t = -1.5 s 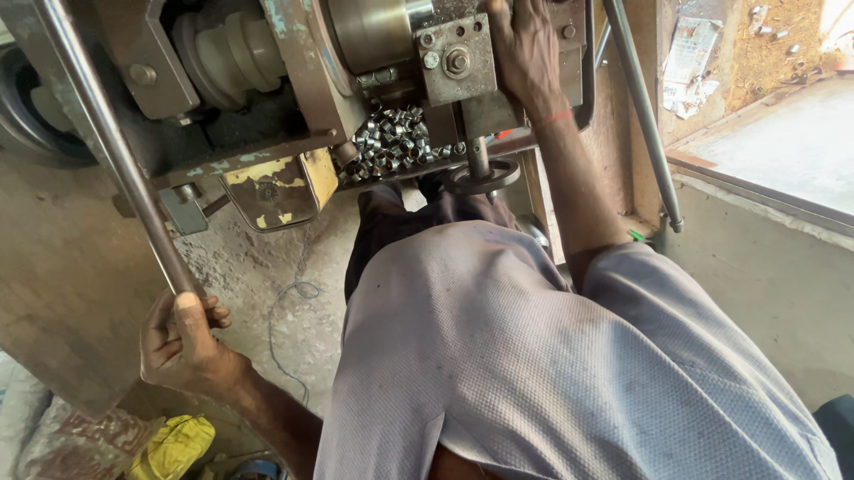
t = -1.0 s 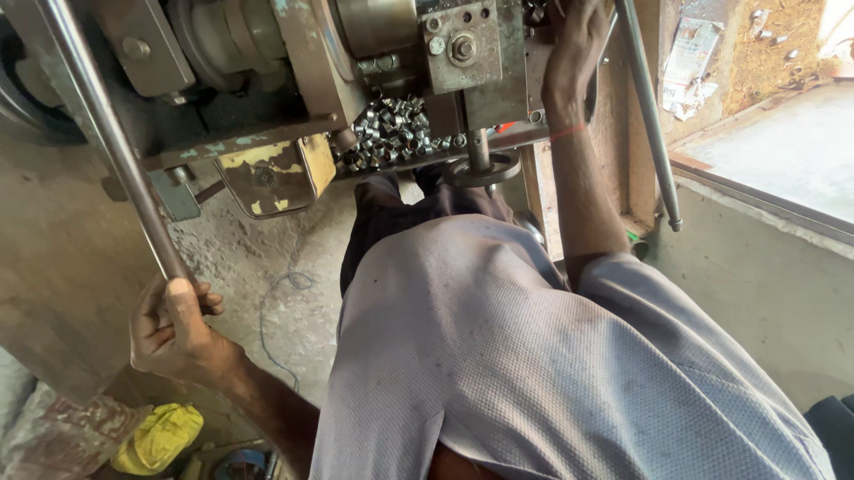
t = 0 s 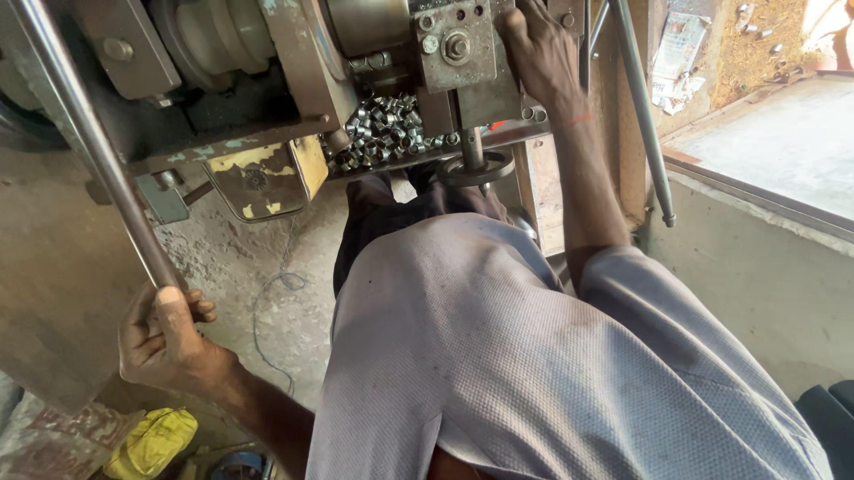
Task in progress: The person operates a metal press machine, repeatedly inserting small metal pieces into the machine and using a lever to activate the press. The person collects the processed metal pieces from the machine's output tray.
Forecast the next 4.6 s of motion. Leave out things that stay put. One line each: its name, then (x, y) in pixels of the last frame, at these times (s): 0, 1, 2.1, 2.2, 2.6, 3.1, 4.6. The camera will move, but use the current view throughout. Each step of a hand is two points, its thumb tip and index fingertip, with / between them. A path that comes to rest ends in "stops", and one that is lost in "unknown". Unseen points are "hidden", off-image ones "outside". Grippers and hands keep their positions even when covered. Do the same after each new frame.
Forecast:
long steel lever: (83, 117) (84, 130) (110, 141) (109, 138) (96, 132) (94, 134) (104, 261)
left hand: (165, 287)/(161, 281) (163, 290)/(160, 284) (165, 290)/(158, 276) (166, 288)/(160, 273) (150, 286)/(164, 265) (158, 277)/(165, 240) (140, 311)/(143, 290)
right hand: (514, 17)/outside (537, 75)/(545, 75) (388, 82)/(385, 52) (383, 74)/(382, 58) (354, 33)/(350, 15) (380, 59)/(386, 51) (529, 85)/(529, 82)

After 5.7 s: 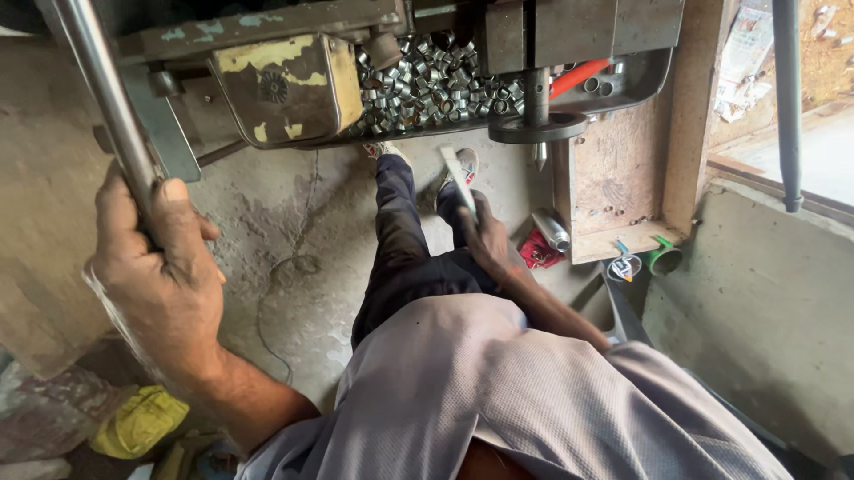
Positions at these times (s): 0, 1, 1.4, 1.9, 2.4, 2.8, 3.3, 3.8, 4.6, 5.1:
long steel lever: (93, 60) (79, 48) (82, 48) (98, 41) (99, 33) (105, 25) (111, 31) (118, 27) (128, 40) (142, 64)
short steel tube: (460, 184) (436, 51) (441, 54) (448, 57) (464, 55) hidden hidden hidden (458, 52) (451, 83)
left hand: (170, 176)/(145, 150) (170, 186)/(139, 163) (171, 180)/(148, 162) (168, 180)/(152, 169) (166, 183)/(152, 172) (169, 184)/(154, 173) (174, 185)/(156, 171) (182, 179)/(166, 165) (179, 183)/(163, 167) (176, 173)/(170, 156)
right hand: (466, 206)/(474, 197) (439, 61)/(434, 45) (409, 57)/(421, 47) (437, 54)/(454, 61) (448, 53)/(466, 61) (455, 45)/(465, 42) (458, 46)/(459, 46) (461, 53)/(462, 28) (448, 59)/(449, 46) (462, 99)/(451, 120)

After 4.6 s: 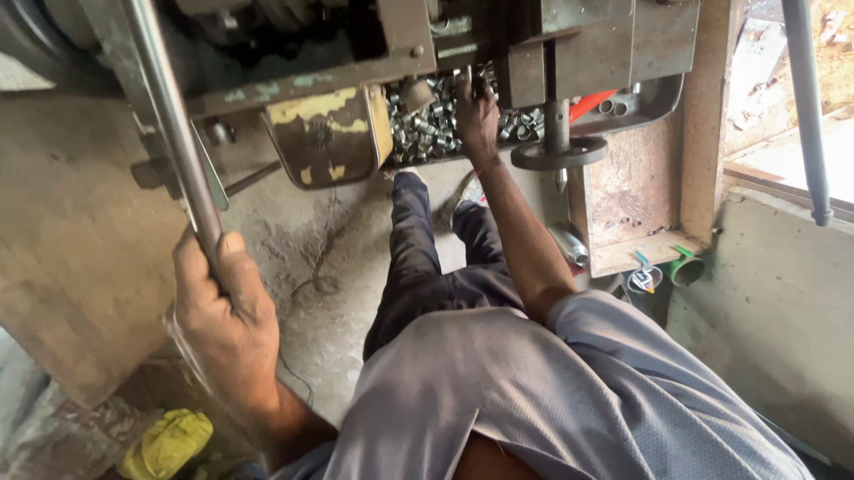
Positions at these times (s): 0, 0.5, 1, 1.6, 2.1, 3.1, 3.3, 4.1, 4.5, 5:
long steel lever: (167, 96) (178, 115) (182, 109) (182, 109) (182, 109) (164, 63) (172, 55) (175, 32) (170, 31) (149, 43)
short steel tube: (468, 80) (464, 114) (468, 176) (476, 238) (605, 126) hidden hidden hidden hidden hidden
left hand: (226, 239)/(210, 223) (221, 227)/(215, 211) (357, 283)/(316, 253) (425, 244)/(432, 225) (372, 185)/(373, 179) (199, 209)/(201, 196) (196, 206)/(216, 190) (183, 180)/(225, 173) (181, 175)/(224, 171) (160, 190)/(180, 189)
right hand: (459, 87)/(459, 75) (476, 129)/(465, 149) (474, 202)/(476, 210) (492, 246)/(518, 240) (592, 138)/(582, 150) (467, 122)/(451, 107) (422, 68)/(415, 37) (405, 6)/outside (410, 10)/outside (486, 175)/(484, 176)

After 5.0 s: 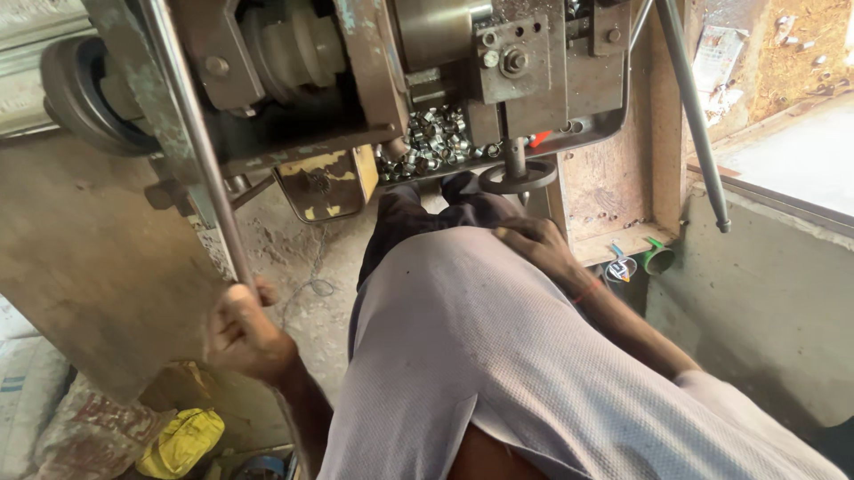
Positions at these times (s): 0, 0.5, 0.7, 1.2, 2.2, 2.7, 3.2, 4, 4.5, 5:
long steel lever: (199, 147) (152, 166) (155, 170) (130, 144) (125, 148) stops
left hand: (234, 292)/(246, 285) (118, 376)/(111, 348) (109, 377)/(106, 342) (67, 325)/(43, 339) (31, 339)/(69, 325) (33, 337)/(68, 326) (33, 340)/(73, 330) (39, 336)/(78, 332) (33, 339)/(70, 332) (34, 342)/(71, 333)
right hand: (500, 234)/(497, 230) (508, 191)/(505, 188) (497, 181)/(500, 176) (465, 181)/(473, 186) (521, 186)/(520, 176) (535, 189)/(528, 201) (492, 192)/(485, 192) (568, 158)/(528, 183) (570, 157)/(543, 194) (523, 183)/(520, 181)

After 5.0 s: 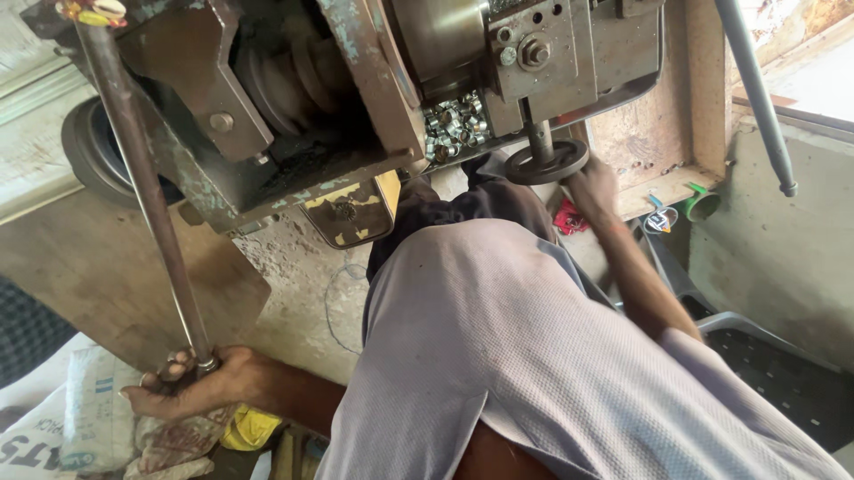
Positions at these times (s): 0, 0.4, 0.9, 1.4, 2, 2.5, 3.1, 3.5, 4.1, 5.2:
right hand: (557, 171)/(553, 167) (547, 176)/(543, 169) (544, 184)/(534, 185) (577, 159)/(552, 181) (585, 158)/(559, 189) (553, 178)/(544, 181) (519, 182)/(520, 178) (519, 181)/(518, 187) (598, 151)/(572, 189) (518, 184)/(519, 185)

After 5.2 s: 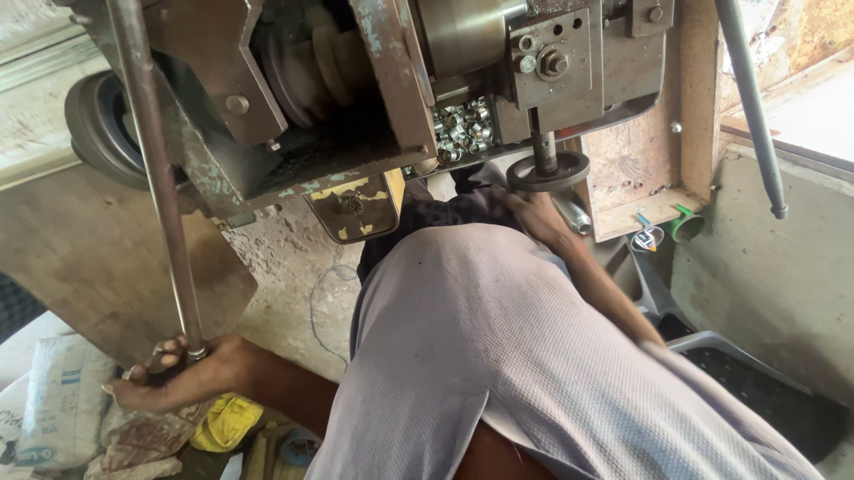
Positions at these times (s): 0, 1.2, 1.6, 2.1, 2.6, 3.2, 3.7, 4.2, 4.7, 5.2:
right hand: (522, 191)/(523, 192) (515, 193)/(517, 192) (528, 199)/(525, 201) (536, 194)/(531, 195) (574, 175)/(553, 189) (539, 179)/(532, 196) (533, 203)/(521, 198) (546, 190)/(541, 184) (588, 171)/(557, 188) (577, 174)/(554, 194)

